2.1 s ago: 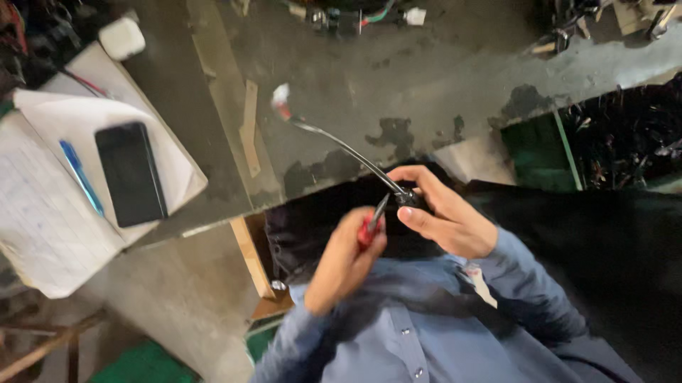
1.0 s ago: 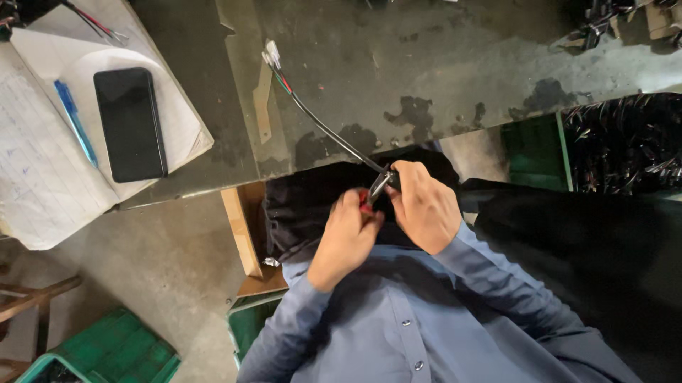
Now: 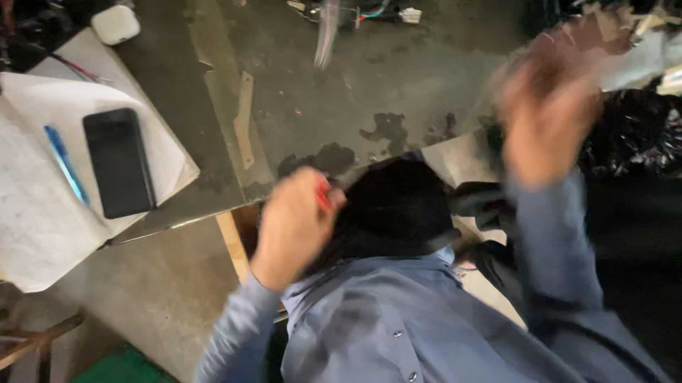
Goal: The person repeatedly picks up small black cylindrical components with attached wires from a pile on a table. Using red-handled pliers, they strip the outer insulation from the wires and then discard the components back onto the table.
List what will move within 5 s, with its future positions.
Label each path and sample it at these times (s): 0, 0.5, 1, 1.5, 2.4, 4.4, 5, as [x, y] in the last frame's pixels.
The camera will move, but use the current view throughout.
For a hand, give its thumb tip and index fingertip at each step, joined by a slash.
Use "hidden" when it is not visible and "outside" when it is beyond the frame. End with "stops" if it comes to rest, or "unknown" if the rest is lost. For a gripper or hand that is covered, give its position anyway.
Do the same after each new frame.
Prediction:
red-handled pliers: [323, 197] [301, 129] [299, 133] [301, 133] [313, 135] [326, 123] [322, 122]
black wired ignition switch: hidden hidden hidden outside [205, 83] stops
small bunch of wired switches: [346, 13] [346, 13] [346, 13] [346, 13] [309, 72] [302, 42] [302, 42]
left hand: [341, 199]/[321, 191] [312, 138]/[288, 120] [309, 140]/[285, 123] [311, 141]/[287, 123] [322, 148]/[305, 124] [334, 138]/[311, 114] [334, 135]/[311, 112]
right hand: [472, 121]/[485, 100] [404, 19]/outside outside outside [363, 100]/[342, 82] unknown

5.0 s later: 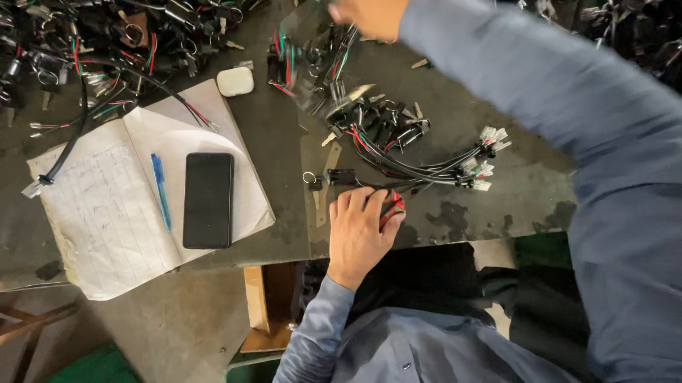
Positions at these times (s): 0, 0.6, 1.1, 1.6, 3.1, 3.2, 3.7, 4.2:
red-handled pliers: [394, 202] [401, 204] [398, 194] [402, 201] [422, 215] stops
tangled bunch of wired switches: [318, 59] [356, 29] [388, 5] [385, 28] [389, 82] [389, 82] [389, 82] hidden
tangled bunch of wired switches: hidden hidden hidden hidden hidden hidden [384, 32] [374, 53]
left hand: [401, 215]/[386, 191] [401, 217]/[387, 193] [398, 212]/[384, 188] [400, 212]/[385, 190] [411, 218]/[405, 196] stops

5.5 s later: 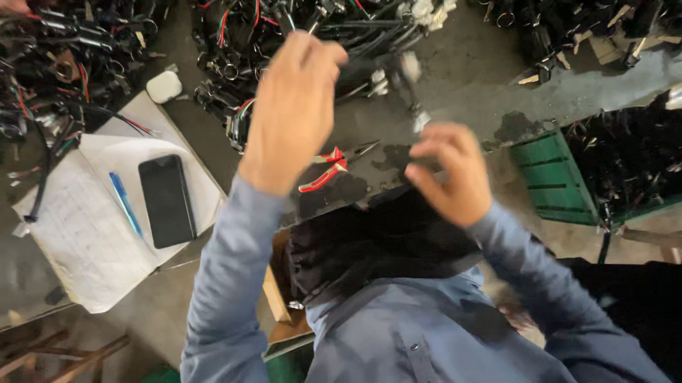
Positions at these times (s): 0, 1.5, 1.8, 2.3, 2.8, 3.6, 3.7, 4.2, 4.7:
red-handled pliers: [336, 164] [336, 164] [336, 164] [336, 164] [336, 164] [328, 156] [327, 179] [381, 227] [362, 238]
black wired ignition switch: [339, 77] [356, 215] [361, 207] [357, 224] [370, 229] [390, 200] [393, 202] [401, 219] [386, 215]
left hand: [324, 82]/[330, 72] [275, 215]/[302, 232] [337, 206]/[331, 188] [347, 224]/[336, 206] [364, 225]/[365, 218] [342, 170]/[319, 139] [335, 180]/[324, 174] [395, 239]/[388, 228] [364, 247]/[355, 238]
right hand: [411, 175]/[417, 156] [356, 231]/[359, 209] [363, 222]/[359, 205] [358, 235]/[349, 216] [365, 237]/[368, 225] [383, 213]/[386, 192] [385, 210]/[385, 189] [399, 234]/[382, 217] [382, 226]/[377, 208]

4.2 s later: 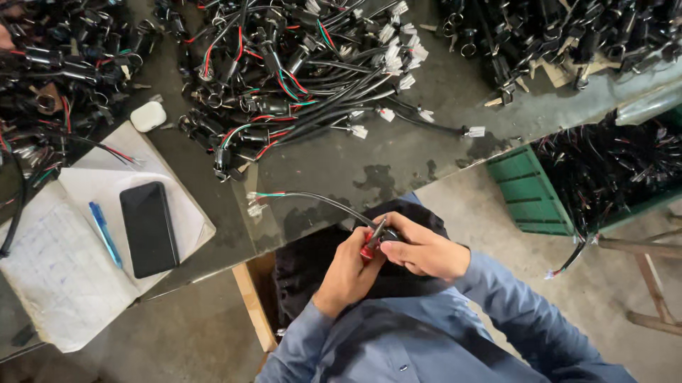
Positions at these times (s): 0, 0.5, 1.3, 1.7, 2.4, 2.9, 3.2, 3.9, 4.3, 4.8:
red-handled pliers: [370, 244] [354, 257] [350, 254] [348, 246] [318, 158] stops
black wired ignition switch: [389, 235] [374, 232] [374, 236] [372, 226] hidden hidden hidden hidden hidden hidden
black wired ignition switch: hidden hidden hidden hidden hidden [284, 90] [279, 68] [350, 239] [329, 255] [345, 241]
left hand: [384, 255]/[377, 244] [356, 265]/[346, 257] [364, 252]/[353, 240] [359, 254]/[346, 236] [315, 107]/[312, 99] [318, 114]/[315, 110] [286, 67]/[285, 68] [350, 247]/[353, 241] [314, 232]/[333, 246] [266, 249]/[300, 254]
right hand: [387, 249]/[371, 234] [372, 243]/[366, 225] [364, 250]/[364, 231] [369, 245]/[373, 228] [373, 245]/[379, 227] [366, 255]/[366, 239] [370, 259]/[370, 245] [351, 231]/[343, 239] [360, 264]/[346, 240] [347, 259]/[350, 237]

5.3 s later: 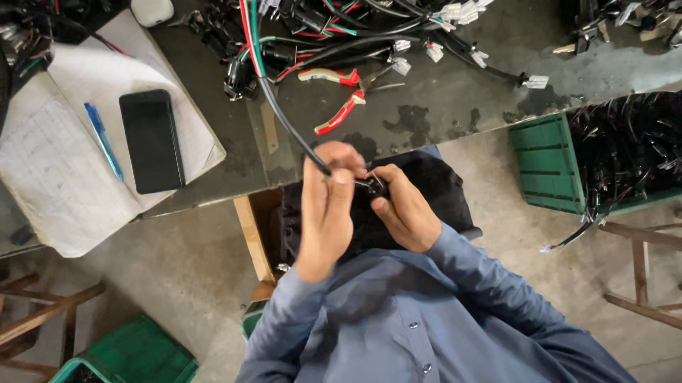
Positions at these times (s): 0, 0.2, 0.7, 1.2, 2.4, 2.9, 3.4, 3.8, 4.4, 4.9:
red-handled pliers: [352, 89] [352, 89] [352, 89] [352, 89] [352, 90] [355, 129] [372, 201] [363, 205] stops
black wired ignition switch: [376, 187] [376, 186] [366, 191] [377, 190] [412, 173] [406, 176] [405, 196] [391, 182] [387, 180] [400, 215]
left hand: [345, 173]/[346, 159] [360, 185]/[344, 152] [358, 184]/[351, 173] [370, 199]/[357, 173] [365, 120]/[338, 73] [359, 141]/[348, 128] [384, 207]/[377, 195] [370, 218]/[359, 210] [378, 215]/[363, 205] [375, 200]/[368, 183]
right hand: [373, 201]/[373, 177] [373, 197]/[371, 175] [365, 203]/[358, 202] [375, 198]/[374, 181] [402, 183]/[410, 155] [396, 186]/[400, 160] [399, 212]/[389, 184] [383, 198]/[379, 177] [386, 193]/[388, 165] [399, 239]/[391, 211]

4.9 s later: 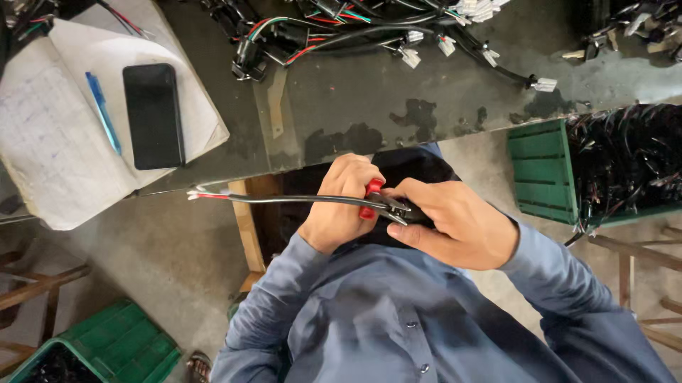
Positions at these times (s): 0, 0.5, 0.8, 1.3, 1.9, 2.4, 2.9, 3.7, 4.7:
red-handled pliers: [371, 199] [361, 194] [362, 91] stops
black wired ignition switch: [407, 211] [461, 153] hidden hidden hidden hidden hidden hidden hidden
black wired ignition switch: hidden hidden hidden [325, 25] [382, 191] [386, 193] [364, 200] [375, 200] [376, 186]
left hand: [381, 195]/[376, 177] [371, 204]/[354, 193] [349, 67]/[344, 47] [351, 41]/[348, 30] [389, 184]/[397, 190] [385, 193]/[388, 196] [345, 190]/[378, 195] [334, 160]/[352, 172] [341, 156]/[353, 148]
right hand: [405, 235]/[398, 206] [447, 162]/[455, 144] [441, 162]/[475, 136] [386, 194]/[393, 174] [436, 149]/[435, 124] [413, 178]/[402, 186] [381, 229]/[372, 196] [364, 220]/[362, 193] [371, 205]/[373, 184]

